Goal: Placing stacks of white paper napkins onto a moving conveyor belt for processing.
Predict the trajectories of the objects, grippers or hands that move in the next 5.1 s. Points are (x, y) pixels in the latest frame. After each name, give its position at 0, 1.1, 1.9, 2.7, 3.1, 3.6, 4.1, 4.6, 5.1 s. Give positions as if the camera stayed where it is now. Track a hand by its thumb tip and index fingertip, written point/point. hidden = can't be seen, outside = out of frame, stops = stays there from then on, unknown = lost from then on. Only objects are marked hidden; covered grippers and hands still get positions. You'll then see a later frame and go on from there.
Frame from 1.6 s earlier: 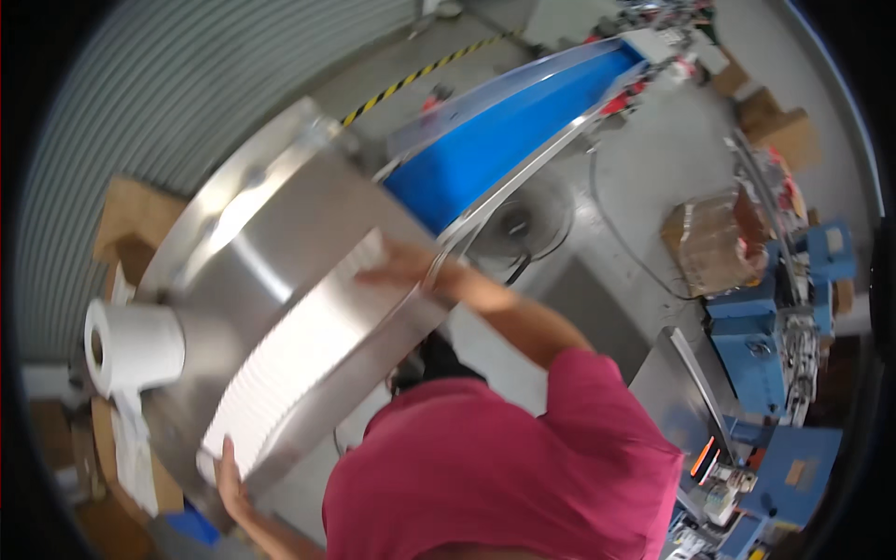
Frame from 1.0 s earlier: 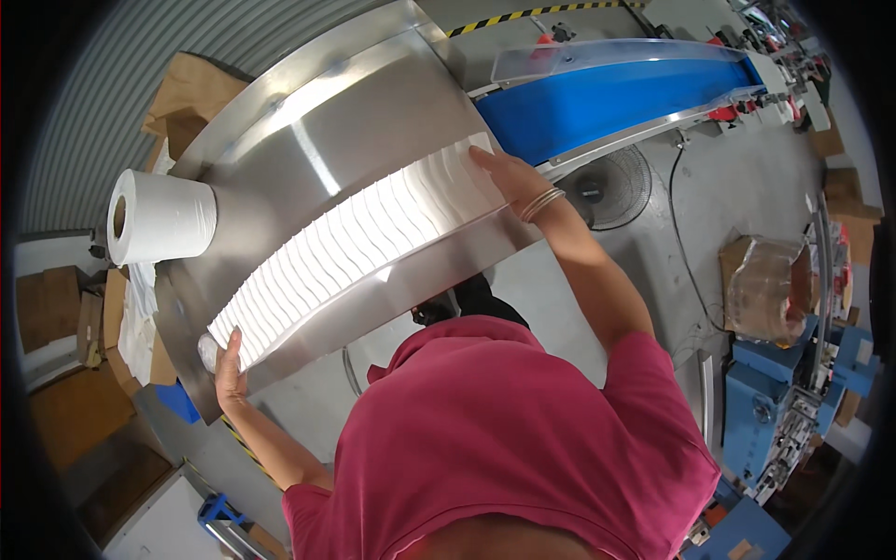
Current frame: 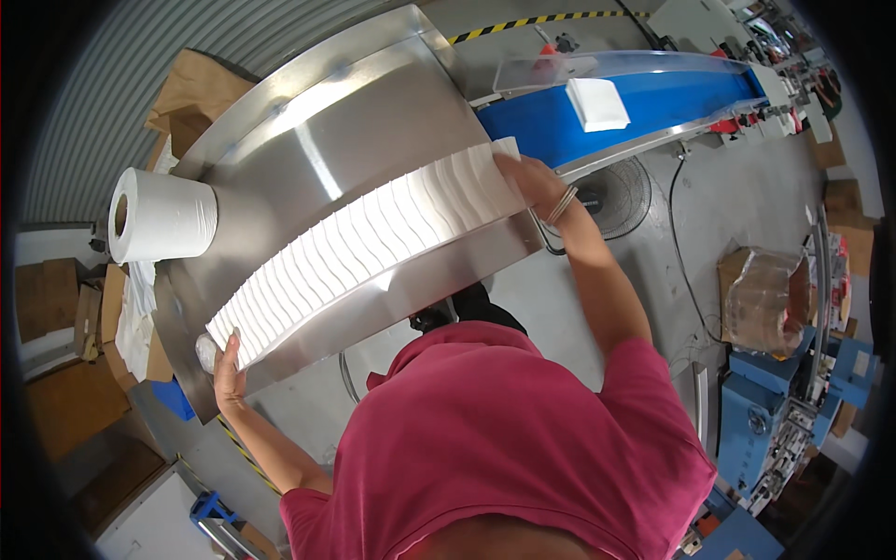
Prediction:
long row of white napkins: (357, 241) (356, 237) (362, 231) (360, 232) (363, 225) (370, 221) (364, 222) (349, 235) (349, 234)
small white napkin stack: (507, 157) (741, 81) (741, 81) (741, 81) (741, 81) hidden hidden hidden hidden
small white napkin stack: hidden (490, 156) (730, 87) (730, 87) (730, 87) (730, 87) (730, 87) (730, 87) hidden
small white napkin stack: hidden hidden (499, 155) (590, 98) stops
small white napkin stack: hidden hidden hidden (498, 154) (669, 90) stops
small white napkin stack: hidden hidden hidden hidden hidden (521, 137) (662, 112) stops
small white napkin stack: hidden hidden hidden hidden hidden hidden (491, 156) (687, 115) (687, 115)
right hand: (498, 152)/(492, 163) (487, 157)/(476, 169) (490, 160)/(486, 166) (491, 165)/(486, 170) (487, 161)/(479, 171) (514, 148)/(501, 147) (487, 155)/(475, 166) (464, 168)/(456, 177) (498, 144)/(481, 154)

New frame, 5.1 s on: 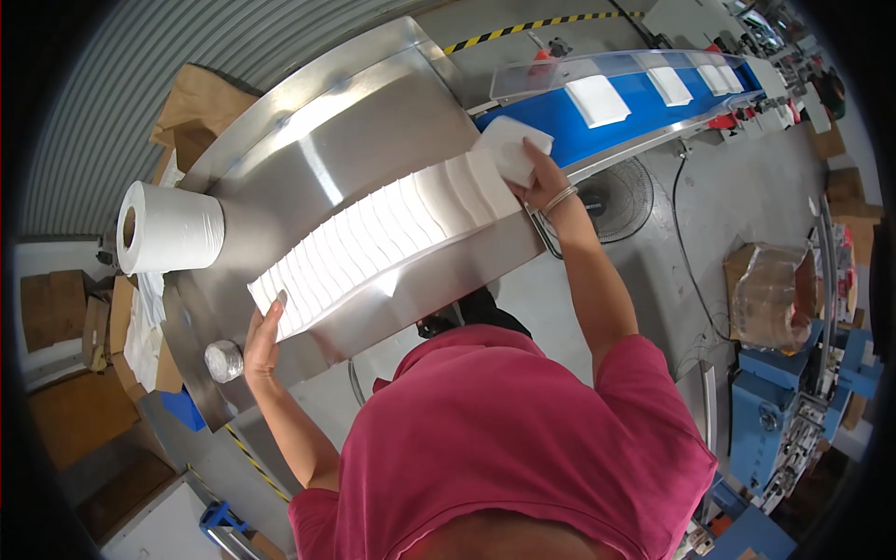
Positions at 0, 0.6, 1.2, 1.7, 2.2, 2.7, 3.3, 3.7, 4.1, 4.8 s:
long row of white napkins: (378, 230) (373, 231) (369, 234) (365, 241) (372, 234) (365, 242) (360, 244) (357, 248) stops
small white napkin stack: (512, 148) (724, 86) (724, 86) (724, 86) (724, 86) (724, 86) hidden hidden hidden hidden
small white napkin stack: hidden (493, 177) (691, 92) (691, 92) (691, 92) (691, 92) (691, 92) (691, 92) hidden hidden
small white napkin stack: hidden hidden (469, 186) (660, 106) stops
small white napkin stack: hidden hidden hidden (433, 202) (649, 109) stops
small white napkin stack: hidden hidden hidden hidden hidden (477, 174) (550, 124) stops
small white napkin stack: hidden hidden hidden hidden hidden hidden (437, 208) (654, 108) stops
small white napkin stack: hidden hidden hidden hidden hidden hidden hidden hidden (400, 223) (613, 115)
left hand: (276, 303)/(275, 293) (275, 303)/(275, 292) (275, 304)/(276, 295) (279, 301)/(277, 292) (280, 300)/(280, 290) (279, 299)/(281, 290) (287, 296)/(286, 284) stops
right hand: (522, 141)/(505, 151) (486, 192)/(490, 184) (476, 177)/(474, 185) (464, 174)/(455, 183) (481, 163)/(463, 184) (495, 155)/(487, 165) (457, 205)/(463, 191) (438, 183)/(433, 198) (434, 205)/(442, 209) (428, 195)/(434, 198)

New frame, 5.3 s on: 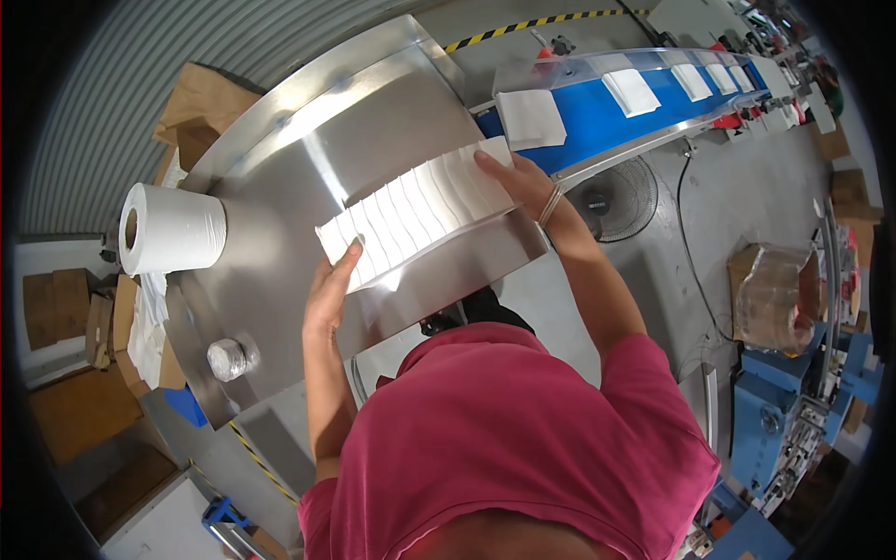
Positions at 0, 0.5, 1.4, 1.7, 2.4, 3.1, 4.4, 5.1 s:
small white napkin stack: hidden (520, 141) (608, 97) (608, 97) (608, 97) (608, 97) (608, 97) hidden
small white napkin stack: hidden hidden (521, 133) (694, 77) stops
left hand: (356, 245)/(344, 239) (357, 243)/(347, 238) (363, 241)/(349, 235) (364, 243)/(353, 237) (370, 242)/(348, 240) (373, 238)/(347, 243) (385, 228)/(356, 236) (389, 224)/(365, 228)
right hand: (481, 158)/(478, 166) (539, 131)/(523, 146) (530, 137)/(513, 153) (478, 155)/(470, 168) (460, 174)/(461, 179) (452, 175)/(451, 177) (450, 178)/(447, 183) (448, 181)/(441, 189)

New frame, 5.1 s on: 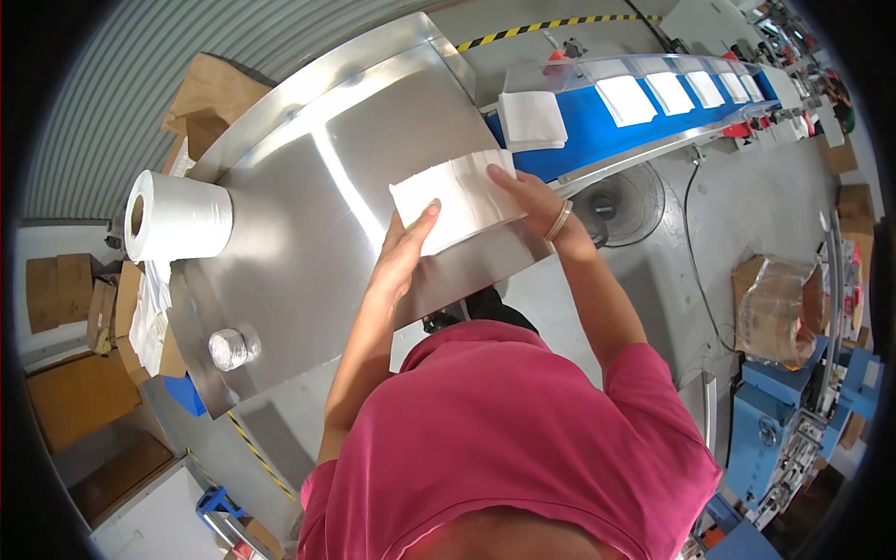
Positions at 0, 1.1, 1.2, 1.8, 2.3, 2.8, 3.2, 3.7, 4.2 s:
long row of white napkins: (455, 197) (455, 196) (451, 198) (456, 193) (470, 195) (453, 195) (442, 212) (447, 188) hidden
small white napkin stack: hidden (496, 165) (493, 169) (674, 93) (674, 93) (674, 93) (674, 93) (674, 93) hidden
small white napkin stack: hidden hidden hidden hidden hidden hidden (504, 163) (577, 108) (577, 108)
left hand: (440, 205)/(404, 210) (453, 203)/(426, 199) (451, 204)/(423, 200) (460, 199)/(433, 191) (460, 198)/(438, 194) (463, 194)/(428, 194) (443, 221)/(431, 200) (445, 220)/(441, 187) (430, 243)/(425, 208)
right hand: (501, 166)/(489, 174) (488, 169)/(489, 177) (485, 181)/(494, 183) (473, 170)/(472, 180) (499, 170)/(488, 175) (473, 177)/(467, 182) (508, 162)/(504, 156) (493, 161)/(471, 196) (589, 114)/(590, 113)

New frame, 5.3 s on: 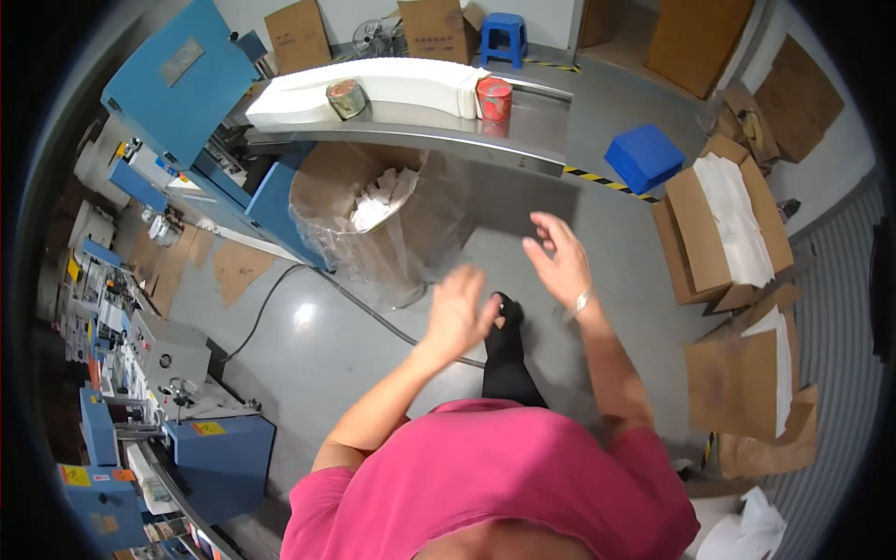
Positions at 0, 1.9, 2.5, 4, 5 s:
long row of white napkins: (399, 81) (399, 81) (399, 81) (415, 83) (452, 90)
red can: (493, 98) (493, 98) (398, 102) (379, 105) (379, 105)
left hand: (496, 303)/(484, 275) (410, 123)/(399, 107) (408, 122)/(397, 100) (338, 76)/(325, 90) (392, 74)/(372, 86)
right hand: (532, 242)/(539, 215) (486, 74)/(487, 99) (489, 80)/(496, 101) (487, 82)/(505, 99) (535, 112)/(539, 124)

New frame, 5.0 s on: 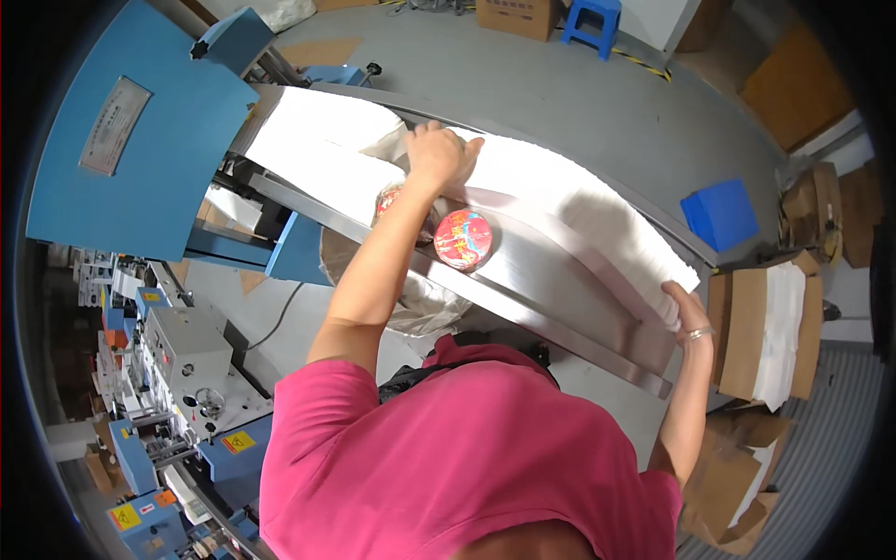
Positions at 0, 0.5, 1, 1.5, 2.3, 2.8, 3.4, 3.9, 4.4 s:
long row of white napkins: (574, 207) (584, 217) (609, 251) (597, 239) (619, 259) (613, 249) (601, 239) (601, 243) (600, 247)
red can: (463, 238) (463, 238) (463, 238) (463, 238) (463, 238) (463, 238) (448, 109) (454, 139) (414, 141)
left hand: (483, 141)/(446, 144) (483, 132)/(441, 125) (537, 171)/(503, 142) (496, 112)/(466, 118) (545, 154)/(507, 138) (503, 162)/(455, 139) (414, 82)/(446, 86) (453, 109)/(450, 115) (423, 132)/(413, 114)
right hand: (667, 284)/(661, 280) (672, 305)/(666, 301) (680, 337)/(678, 327) (688, 338)/(684, 329) (703, 357)/(699, 349) stops

